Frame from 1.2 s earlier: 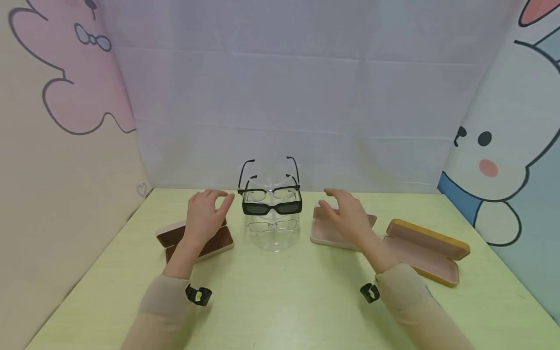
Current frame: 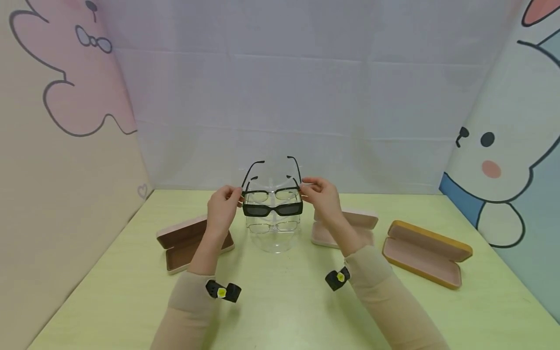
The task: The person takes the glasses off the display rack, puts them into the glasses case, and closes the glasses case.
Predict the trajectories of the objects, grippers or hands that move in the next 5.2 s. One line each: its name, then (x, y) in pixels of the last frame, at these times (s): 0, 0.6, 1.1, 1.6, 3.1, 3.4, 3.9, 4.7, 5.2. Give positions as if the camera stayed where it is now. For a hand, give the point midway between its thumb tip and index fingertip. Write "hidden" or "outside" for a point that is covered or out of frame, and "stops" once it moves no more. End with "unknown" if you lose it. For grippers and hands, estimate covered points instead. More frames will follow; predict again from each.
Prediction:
black half-rim eyeglasses: (271, 193) (275, 192) (279, 198) (284, 207) (295, 207) (295, 210) (299, 218) (300, 226) (302, 229)
left hand: (241, 191) (244, 189) (245, 196) (250, 203) (259, 202) (257, 200) (260, 204) (265, 210) (272, 218)
right hand: (299, 183) (306, 181) (310, 186) (318, 194) (328, 202) (327, 204) (329, 206) (328, 218) (329, 217)

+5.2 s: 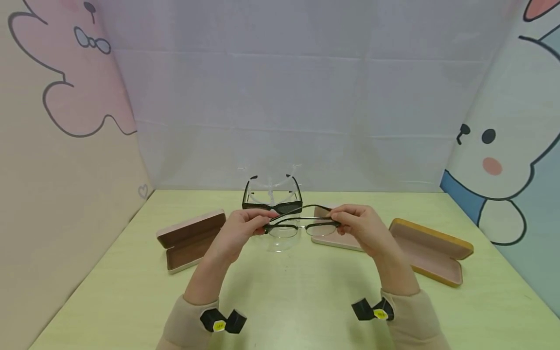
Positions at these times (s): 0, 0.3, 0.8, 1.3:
black half-rim eyeglasses: (301, 227) (303, 224) (304, 221) (321, 217)
left hand: (271, 217) (273, 218) (275, 219) (295, 217)
right hand: (328, 215) (328, 210) (332, 208) (349, 212)

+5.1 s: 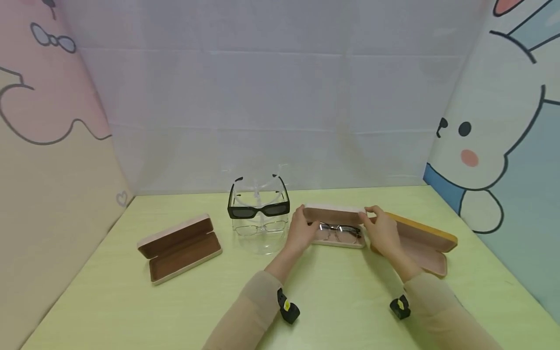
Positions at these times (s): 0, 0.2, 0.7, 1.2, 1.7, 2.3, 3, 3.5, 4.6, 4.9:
left hand: (308, 212) (309, 214) (310, 215) (307, 214) (307, 217) (307, 227) (310, 229) (307, 232) (220, 198) (221, 201)
right hand: (361, 210) (361, 211) (360, 217) (361, 221) (362, 221) (360, 230) (359, 232) (340, 220) (293, 200) (290, 198)

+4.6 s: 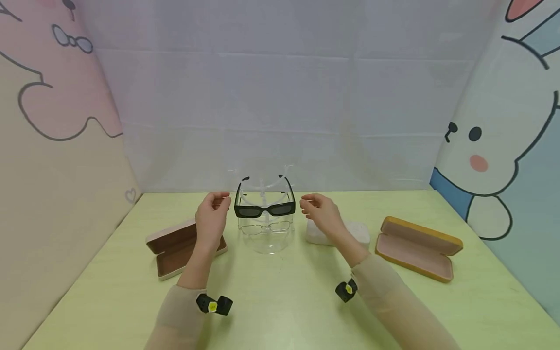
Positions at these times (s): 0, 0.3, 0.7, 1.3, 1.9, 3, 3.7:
black sunglasses: (265, 210) (265, 210) (265, 210) (266, 208) (272, 215) (293, 241) (303, 246)
left hand: (227, 196) (228, 199) (233, 202) (234, 202) (236, 206) (252, 226) (263, 227)
right hand: (299, 200) (295, 198) (292, 196) (295, 194) (302, 200) (325, 217) (336, 225)

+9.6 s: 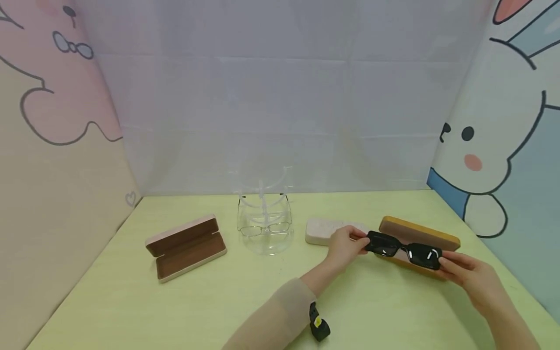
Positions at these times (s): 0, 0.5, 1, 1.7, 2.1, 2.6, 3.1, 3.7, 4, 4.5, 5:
left hand: (367, 239) (379, 238) (385, 242) (390, 248) (384, 232) (387, 220) (386, 227) (384, 248) (383, 243) (381, 249) (361, 244)
right hand: (438, 258) (447, 255) (444, 258) (441, 263) (456, 246) (454, 241) (451, 249) (445, 259) unknown

